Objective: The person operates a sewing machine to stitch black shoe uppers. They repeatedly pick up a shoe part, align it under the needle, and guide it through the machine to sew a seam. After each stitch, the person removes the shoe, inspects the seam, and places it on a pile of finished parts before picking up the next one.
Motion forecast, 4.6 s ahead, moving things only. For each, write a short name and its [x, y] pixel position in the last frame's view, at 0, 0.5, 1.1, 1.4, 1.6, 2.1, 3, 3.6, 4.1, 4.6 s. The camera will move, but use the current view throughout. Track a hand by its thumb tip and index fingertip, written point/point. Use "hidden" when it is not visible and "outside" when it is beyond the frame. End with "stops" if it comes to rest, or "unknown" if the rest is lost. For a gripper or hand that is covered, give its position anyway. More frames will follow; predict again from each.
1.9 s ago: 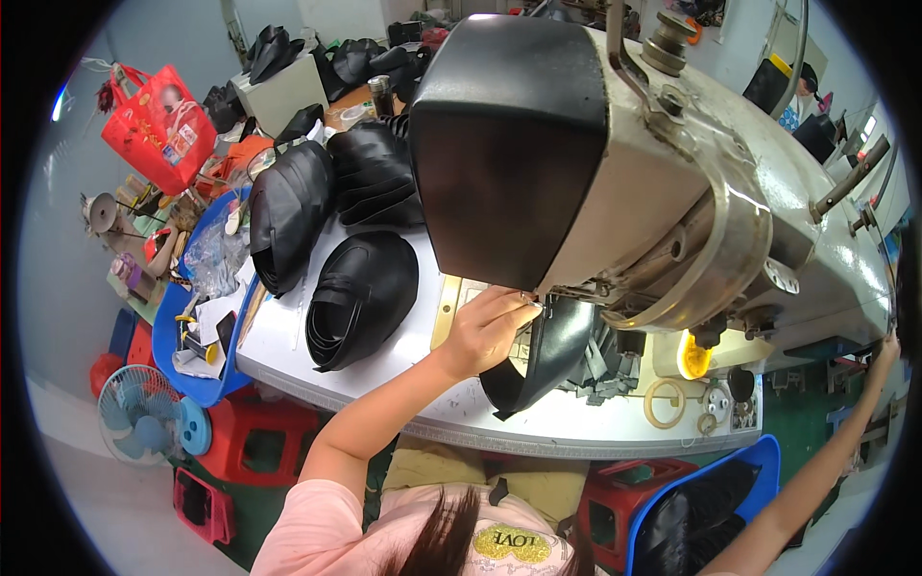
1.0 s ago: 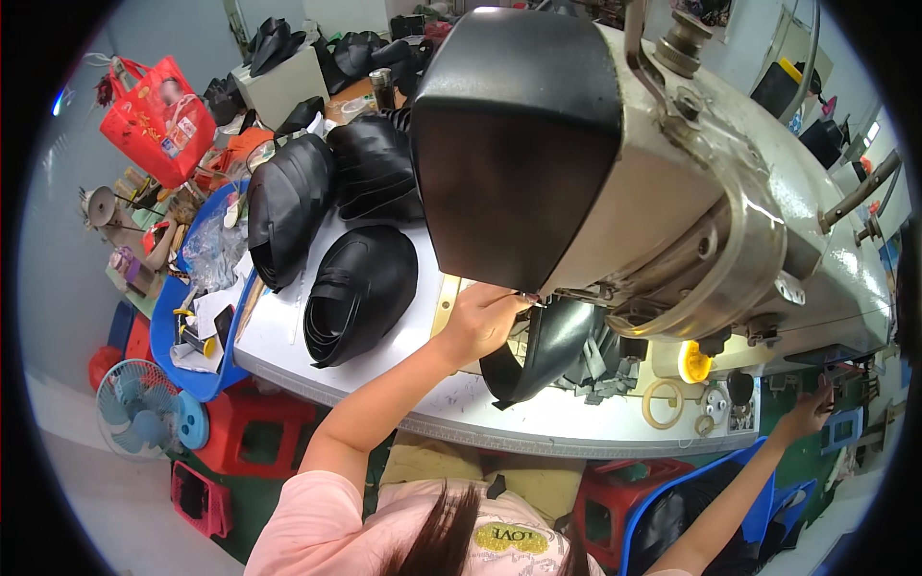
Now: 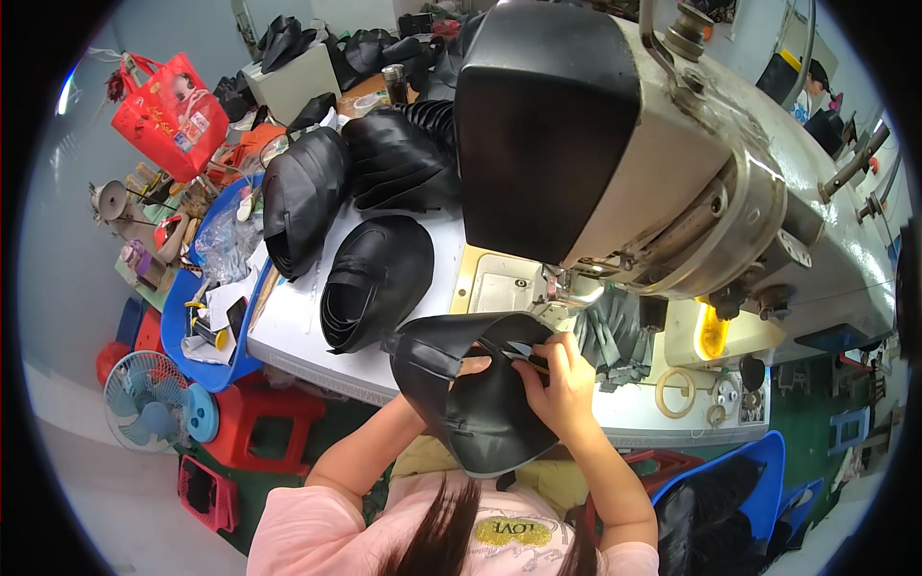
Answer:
black leather shoe upper: [468, 389] [325, 377] [381, 262] stops
black leather shoe upper: [304, 194] [304, 194] [304, 194] [305, 194] [285, 230] [410, 332] [516, 357] [504, 357] [511, 353] [509, 336]
black leather strap: hidden hidden hidden hidden hidden hidden [515, 435] [499, 413] [492, 395] [488, 357]
small thread snips: [530, 360] [631, 356] [634, 350] [626, 331] [615, 322] [614, 324] [545, 409] [611, 371] [584, 363] [580, 339]
left hand: [488, 360]/[491, 349] [334, 326]/[332, 311] [281, 240]/[279, 227] [262, 233]/[268, 237] [254, 243]/[256, 236] [364, 356]/[353, 337] [515, 384]/[521, 394] [522, 388]/[522, 391] [523, 381]/[525, 374] [511, 362]/[516, 345]
right hand: [522, 362]/[540, 354] [617, 350]/[627, 353] [621, 347]/[634, 339] [623, 335]/[626, 327] [613, 326]/[617, 322] [609, 324]/[614, 317] [519, 406]/[526, 427] [573, 385]/[586, 364] [540, 384]/[540, 368] [530, 358]/[535, 336]

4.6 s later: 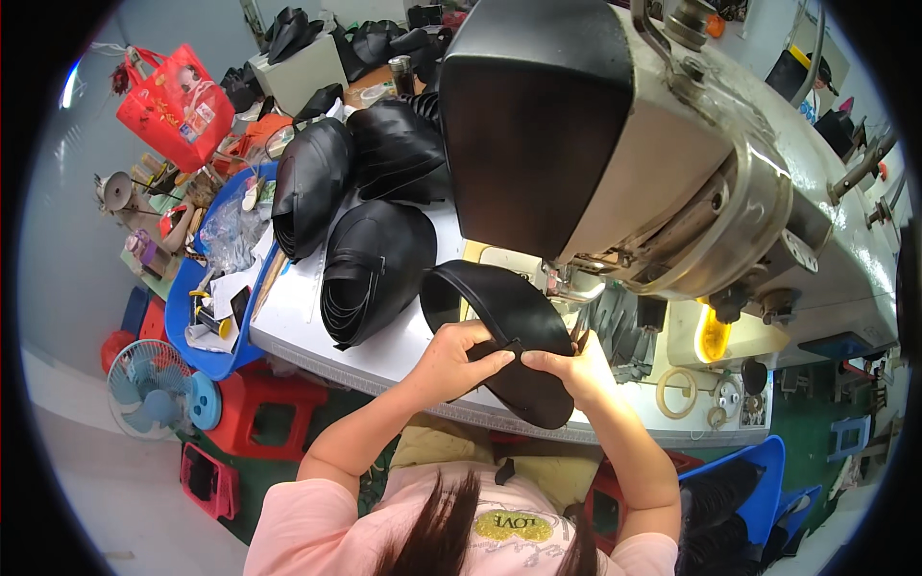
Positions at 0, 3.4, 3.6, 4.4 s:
black leather shoe upper: [507, 331] hidden [537, 343] [537, 342]
black leather strap: [486, 351] hidden [501, 291] [501, 288]
right hand: [528, 354]/[534, 331] [752, 390]/[750, 373] [840, 374]/[847, 363] [838, 380]/[836, 371]

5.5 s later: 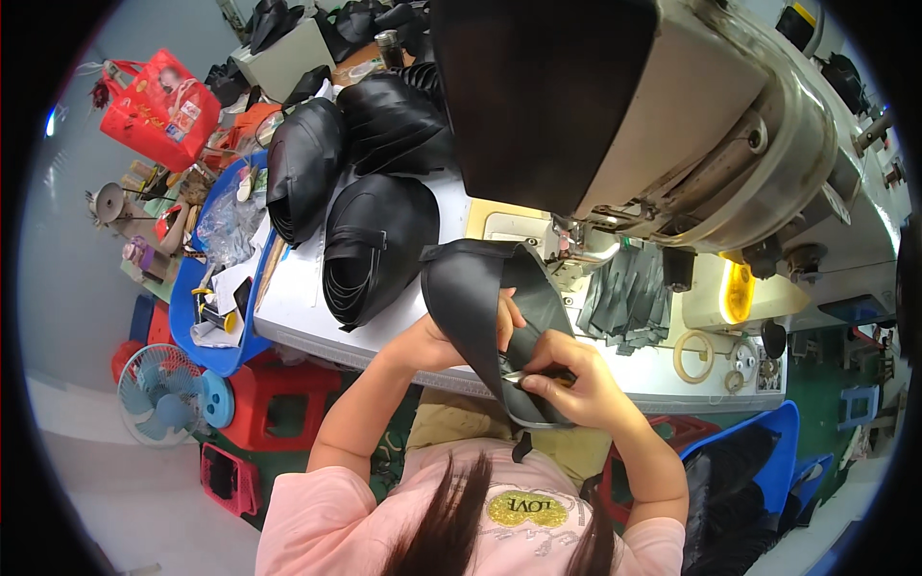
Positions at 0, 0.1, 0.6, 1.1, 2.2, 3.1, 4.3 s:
black leather shoe upper: [487, 317] [486, 316] [532, 328] [497, 308] [524, 319] [547, 321] [532, 332]
black leather strap: [454, 251] [467, 279] [514, 379] [500, 363] [503, 369] [538, 365] [527, 379]
small thread snips: [530, 376] [550, 358] [630, 306] [571, 377] [599, 352] [610, 346] hidden
left hand: [499, 364]/[484, 360] [492, 360]/[474, 358] [501, 361]/[507, 350] [451, 337]/[489, 321] [507, 362]/[509, 335] [519, 380]/[537, 367] [470, 341]/[472, 307]
right hand: [532, 379]/[539, 367] [553, 365]/[562, 353] [599, 311]/[608, 300] [544, 370]/[549, 372] [543, 374]/[548, 333] [559, 362]/[557, 341] [574, 370]/[568, 318]

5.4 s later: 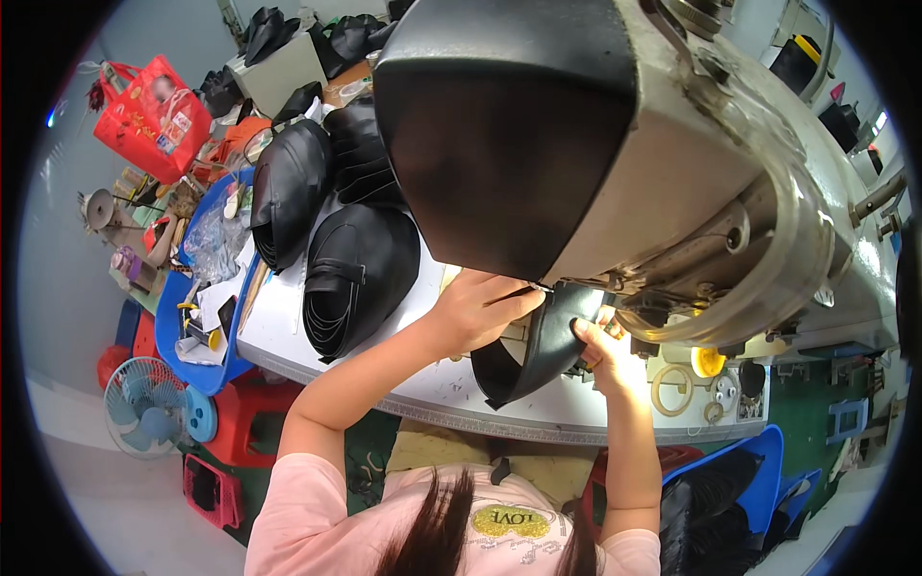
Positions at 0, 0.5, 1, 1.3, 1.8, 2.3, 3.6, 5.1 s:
black leather shoe upper: [547, 343] [550, 338] [549, 331] [557, 334] [553, 336] [556, 332] [550, 334] [353, 266]
left hand: [517, 304]/[534, 298] [524, 300]/[537, 295] [526, 277]/[525, 278] [524, 276]/[529, 278] [517, 281]/[530, 280] [519, 281]/[525, 281] [522, 289]/[530, 287] [333, 285]/[346, 275]
right hand: [582, 324]/[600, 324] [584, 320]/[604, 324] [748, 368]/[750, 363] [890, 345]/[889, 343] [881, 348]/[880, 342] [761, 389]/[760, 372] [879, 372]/[880, 366] [590, 357]/[611, 351]

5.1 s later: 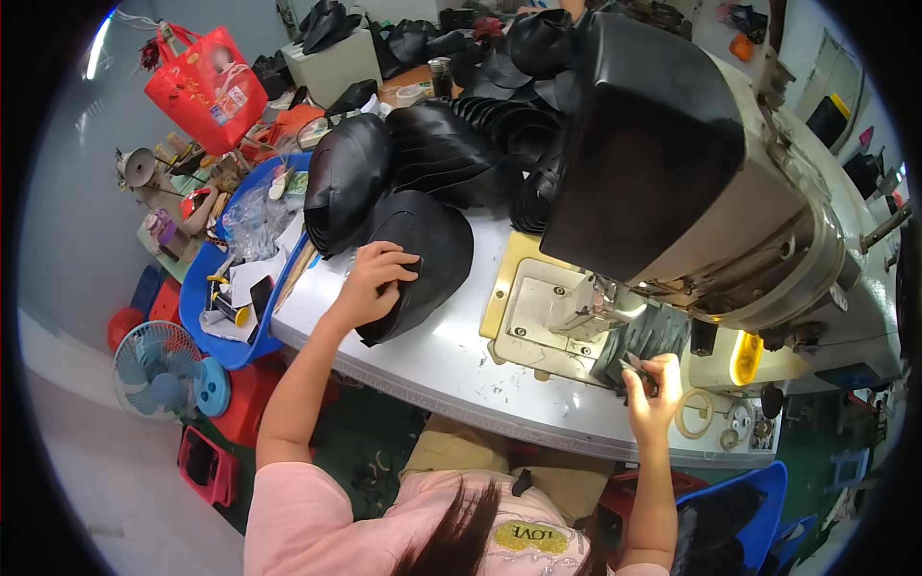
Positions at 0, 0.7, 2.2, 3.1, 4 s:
black leather shoe upper: [418, 259] [416, 238] stops
black leather shoe upper: [347, 176] [329, 202] [562, 362] [560, 357] [582, 353]
black leather strap: hidden hidden [548, 424] [526, 416] [511, 373]
small thread snips: [640, 370] [627, 355] [606, 408] [628, 365] [633, 339]
left hand: [385, 278]/[401, 269] [295, 207]/[298, 210] [559, 385]/[560, 403] [561, 384]/[562, 379] [569, 336]/[564, 331]
right hand: [626, 372]/[646, 368] [618, 353]/[637, 356] [580, 395]/[580, 401] [589, 389]/[591, 369] [585, 345]/[594, 324]

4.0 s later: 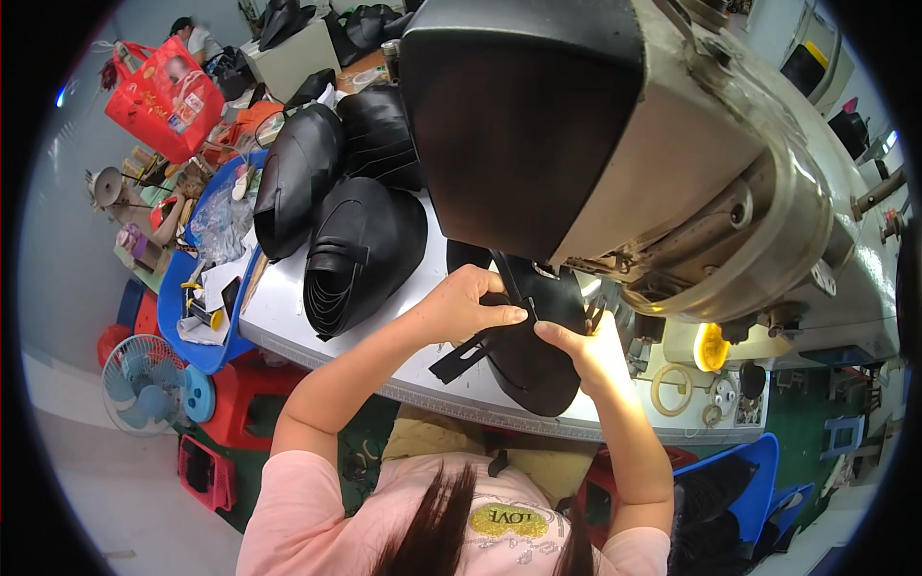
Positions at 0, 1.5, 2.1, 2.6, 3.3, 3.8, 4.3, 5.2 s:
black leather strap: [464, 357] [487, 286] [487, 268] [488, 268] [491, 268] [489, 266] [491, 281] [493, 280]
left hand: [522, 317]/[518, 312] [550, 284]/[562, 244] [552, 258]/[560, 228] [555, 263]/[565, 235] [552, 246]/[560, 222] [555, 247]/[564, 224] [546, 281]/[548, 265] [541, 280]/[552, 261]
right hand: [541, 326]/[551, 303] [568, 309]/[580, 315] [580, 311]/[582, 332] unknown

